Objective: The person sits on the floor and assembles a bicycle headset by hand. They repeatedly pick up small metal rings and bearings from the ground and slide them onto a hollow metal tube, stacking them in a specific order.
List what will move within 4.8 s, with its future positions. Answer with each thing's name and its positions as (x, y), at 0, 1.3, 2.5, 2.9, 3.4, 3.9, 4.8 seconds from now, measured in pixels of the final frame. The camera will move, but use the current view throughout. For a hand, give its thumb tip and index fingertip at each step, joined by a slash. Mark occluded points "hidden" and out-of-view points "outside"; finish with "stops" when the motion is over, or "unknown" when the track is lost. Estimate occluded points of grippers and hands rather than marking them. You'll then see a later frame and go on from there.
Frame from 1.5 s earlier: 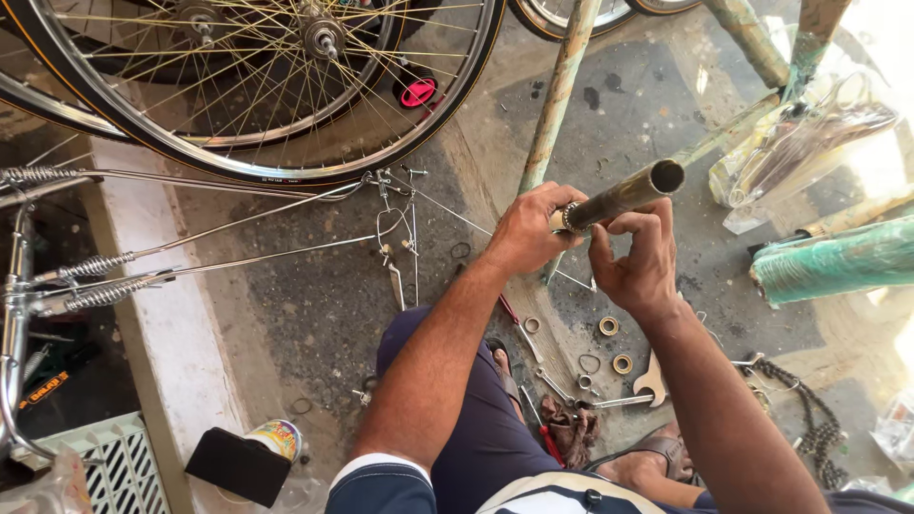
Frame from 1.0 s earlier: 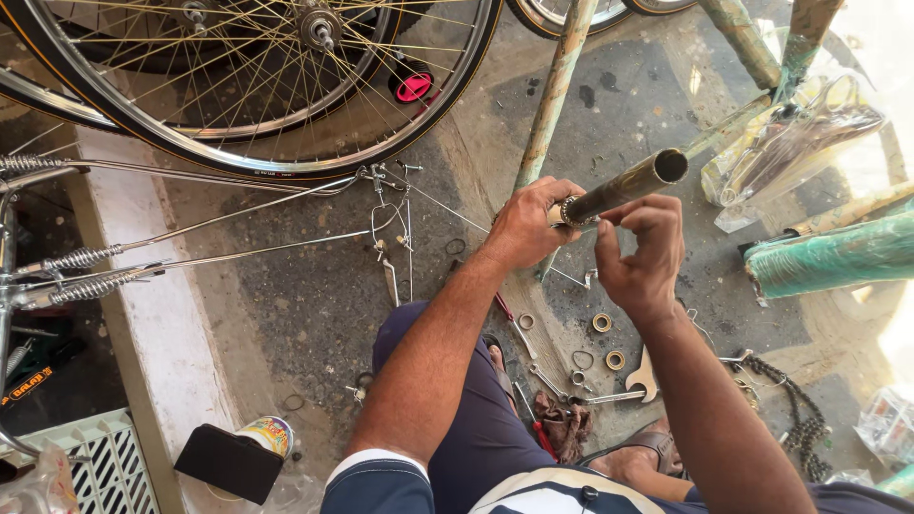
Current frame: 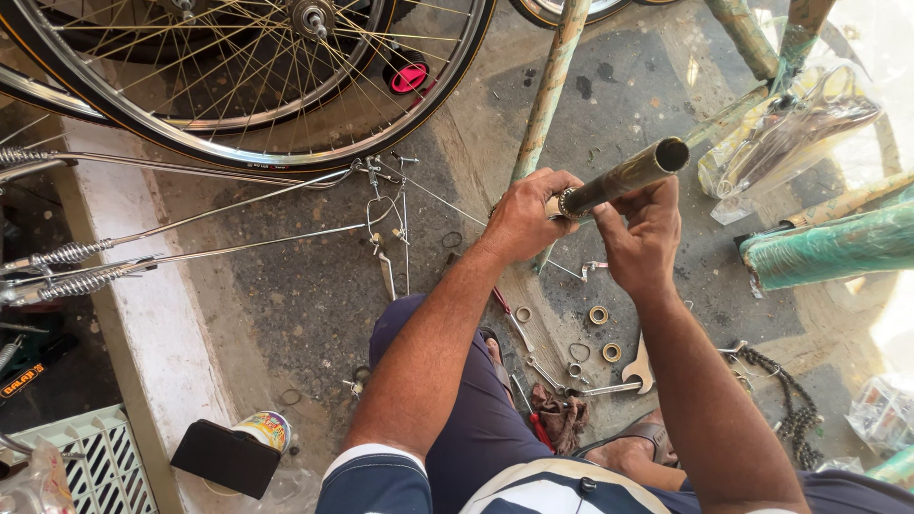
bicycle fork with steel steerer tube and green-wrapped legs: (570, 204) (569, 204) (570, 203) (571, 204) (570, 201) (565, 186) (568, 180)
left hand: (576, 226)/(581, 193) (574, 228)/(580, 195) (576, 227)/(582, 194) (575, 227)/(582, 194) (576, 226)/(580, 193) (581, 212)/(571, 167) (591, 205)/(560, 161)
right hand: (600, 204)/(629, 181) (603, 221)/(611, 211) (600, 229)/(601, 230) (602, 225)/(603, 228) (605, 225)/(607, 226) (624, 313)/(624, 299) (587, 340)/(582, 336)

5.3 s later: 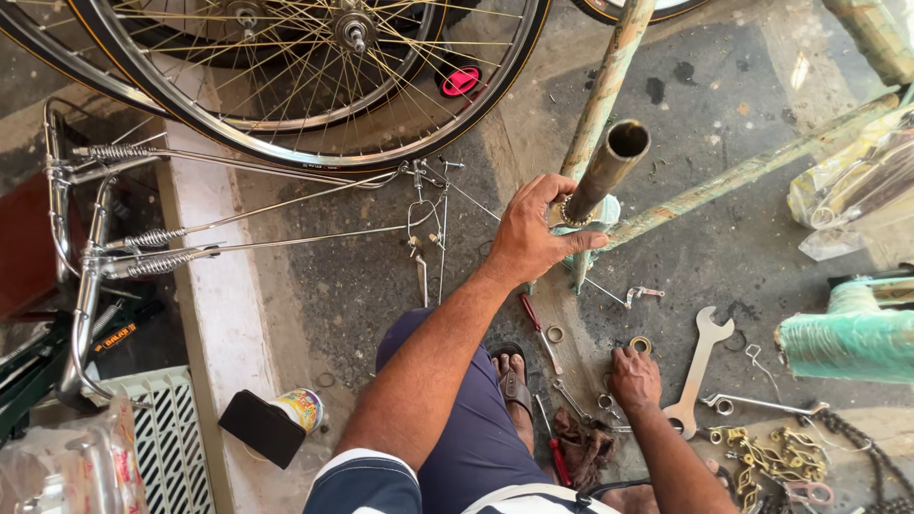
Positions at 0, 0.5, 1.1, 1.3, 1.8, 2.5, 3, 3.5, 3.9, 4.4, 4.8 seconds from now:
bicycle fork with steel steerer tube and green-wrapped legs: (578, 211) (583, 224) (583, 254) (579, 254) (578, 254) (568, 217) (563, 216) (560, 220) (561, 224) (554, 248) (555, 249)
thin dark metal washer ring: (616, 374) (616, 374) (616, 374) (616, 374) (616, 374) (616, 374) (614, 361) (629, 382) (642, 401) (659, 426) (659, 426)
left hand: (606, 243)/(577, 192) (598, 257)/(586, 217) (581, 287)/(592, 250) (581, 287)/(590, 249) (581, 290)/(588, 250) (565, 233)/(564, 205) (562, 240)/(563, 203) (565, 249)/(568, 201) (566, 254)/(574, 206) (555, 277)/(569, 222) (556, 277)/(569, 225)
right hand: (615, 376)/(617, 361) (606, 357)/(606, 341) (589, 264)/(607, 264) (593, 267)/(609, 272) (603, 262)/(628, 267) (666, 349)/(670, 343) (632, 361)/(626, 356) (648, 361)/(647, 357) (642, 355)/(635, 352) (600, 374)/(596, 362) (600, 373)/(596, 361)

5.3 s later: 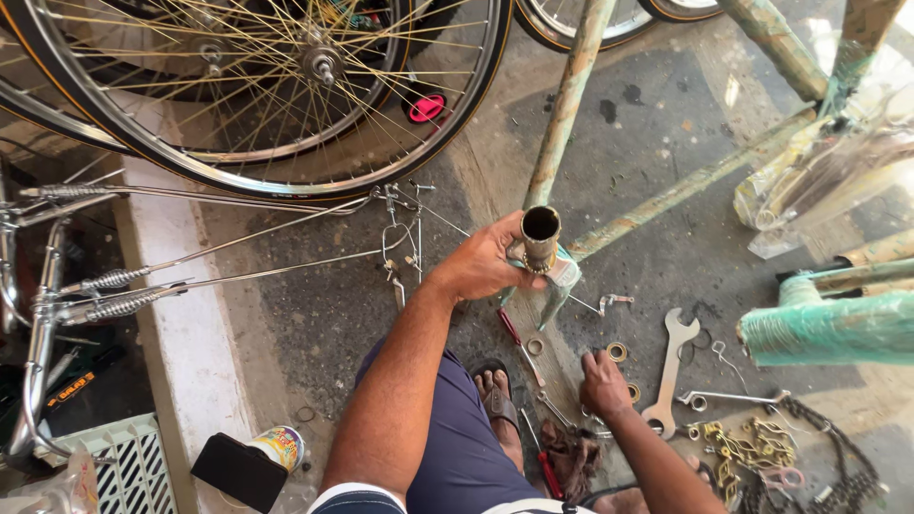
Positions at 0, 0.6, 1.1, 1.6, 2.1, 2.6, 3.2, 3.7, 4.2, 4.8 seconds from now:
bicycle fork with steel steerer tube and green-wrapped legs: (541, 260) (547, 259) (552, 257) (552, 229) (549, 238) (553, 248) (552, 262) (550, 270) stops
left hand: (546, 290)/(553, 235) (546, 293)/(560, 247) (551, 290)/(563, 241) (558, 257)/(561, 209) (560, 266)/(560, 218) (557, 279)/(566, 220) (553, 293)/(566, 247) (547, 302)/(565, 256) stops
right hand: (586, 379)/(584, 365) (564, 279)/(570, 281) (575, 278)/(584, 279) (626, 341)/(621, 337) (595, 340)/(589, 336) (586, 345)/(582, 341) (610, 323)/(620, 329) (563, 276)/(581, 281) (569, 291)/(574, 299) (579, 295)/(587, 299)

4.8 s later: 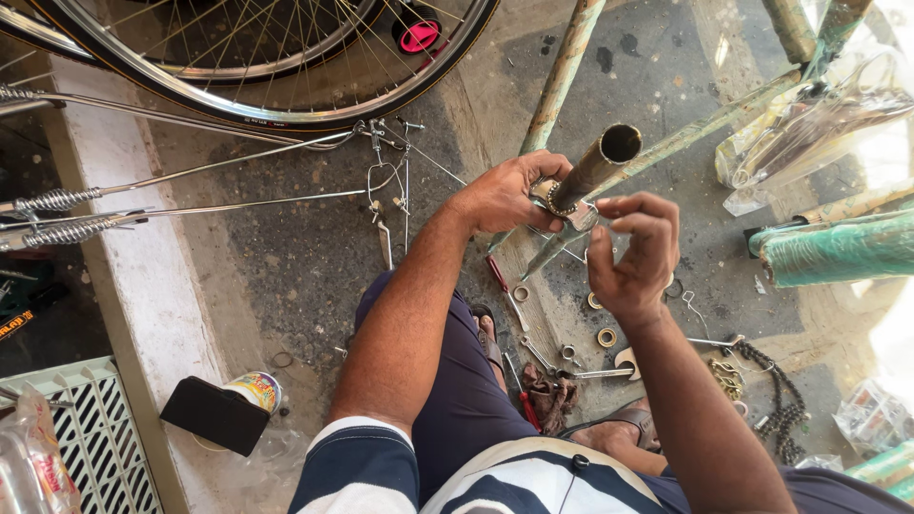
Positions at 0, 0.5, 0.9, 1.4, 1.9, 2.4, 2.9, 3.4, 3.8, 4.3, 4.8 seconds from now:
bicycle fork with steel steerer tube and green-wrapped legs: (561, 201) (561, 199) (562, 198) (569, 175) (561, 157) (570, 170) (564, 168) (553, 167) (548, 165) (544, 179) (538, 186)
left hand: (561, 238)/(576, 191) (561, 234)/(578, 188) (563, 236)/(578, 186) (574, 230)/(566, 107) (599, 196)/(573, 134) (595, 202)/(580, 154) (591, 206)/(578, 168) (582, 204)/(568, 168) (575, 217)/(564, 131) (567, 238)/(562, 128) (558, 245)/(552, 133)
right hand: (603, 223)/(616, 224) (580, 237)/(591, 241) (590, 231)/(605, 229) (573, 217)/(585, 188) (595, 256)/(605, 234) (596, 341)/(595, 331) (587, 339)/(594, 334) (608, 333)/(601, 327) (572, 344)/(566, 337) (558, 351)/(552, 341) (556, 349)/(553, 340)

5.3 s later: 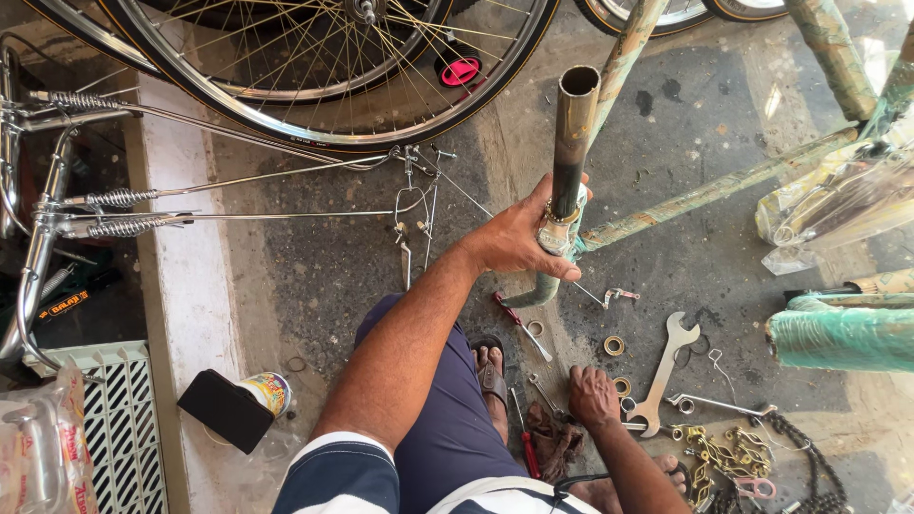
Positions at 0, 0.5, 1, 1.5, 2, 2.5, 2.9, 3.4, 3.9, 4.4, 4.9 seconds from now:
bicycle fork with steel steerer tube and green-wrapped legs: (561, 221) (562, 221) (571, 226) (570, 221) (563, 241) (568, 216) (567, 213) (585, 233) (594, 235) stops
left hand: (574, 285)/(581, 173) (576, 284)/(578, 170) (581, 275)/(573, 178) (583, 273)/(569, 164) (585, 238)/(579, 223) (588, 250)/(581, 218) (580, 276)/(578, 169) (587, 292)/(593, 179) (586, 298)/(606, 190) stops
right hand: (581, 387)/(580, 379) (580, 341)/(583, 336) (577, 236)/(588, 237) (590, 238)/(609, 237) (627, 373)/(625, 366) (605, 370)/(600, 366) (592, 382)/(586, 370) (618, 267)/(633, 269) (604, 250)/(613, 254) (606, 259)/(605, 269) (593, 265)/(589, 276)

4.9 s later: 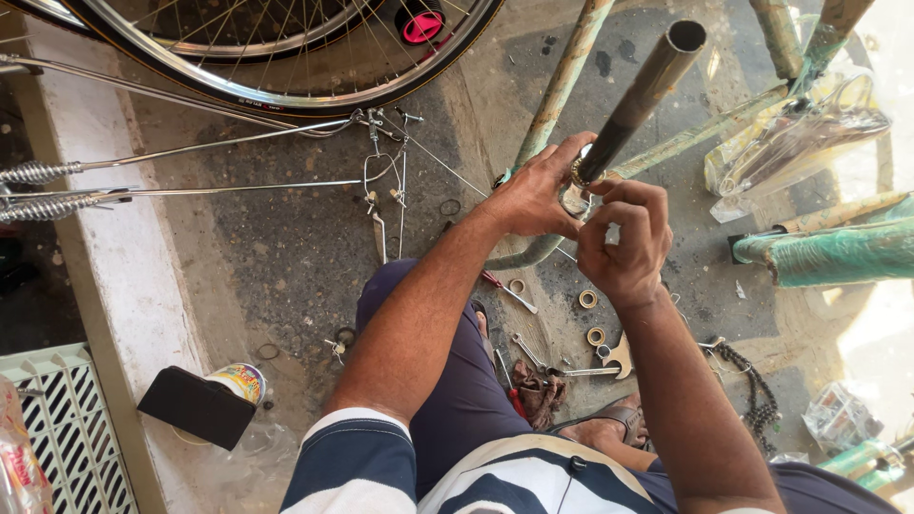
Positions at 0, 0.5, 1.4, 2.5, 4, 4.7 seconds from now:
bicycle fork with steel steerer tube and green-wrapped legs: (584, 178) (584, 176) (585, 174) (584, 176) (574, 180) (556, 187)
left hand: (580, 244)/(596, 134) (584, 245)/(594, 133) (582, 241)/(595, 132) (581, 244)/(594, 135) (578, 234)/(580, 123) (594, 176)/(584, 168)
right hand: (602, 204)/(605, 213) (618, 207)/(617, 211) (616, 206)/(615, 209) (612, 208)/(608, 210) (628, 210)/(636, 210) (568, 320)/(559, 318)

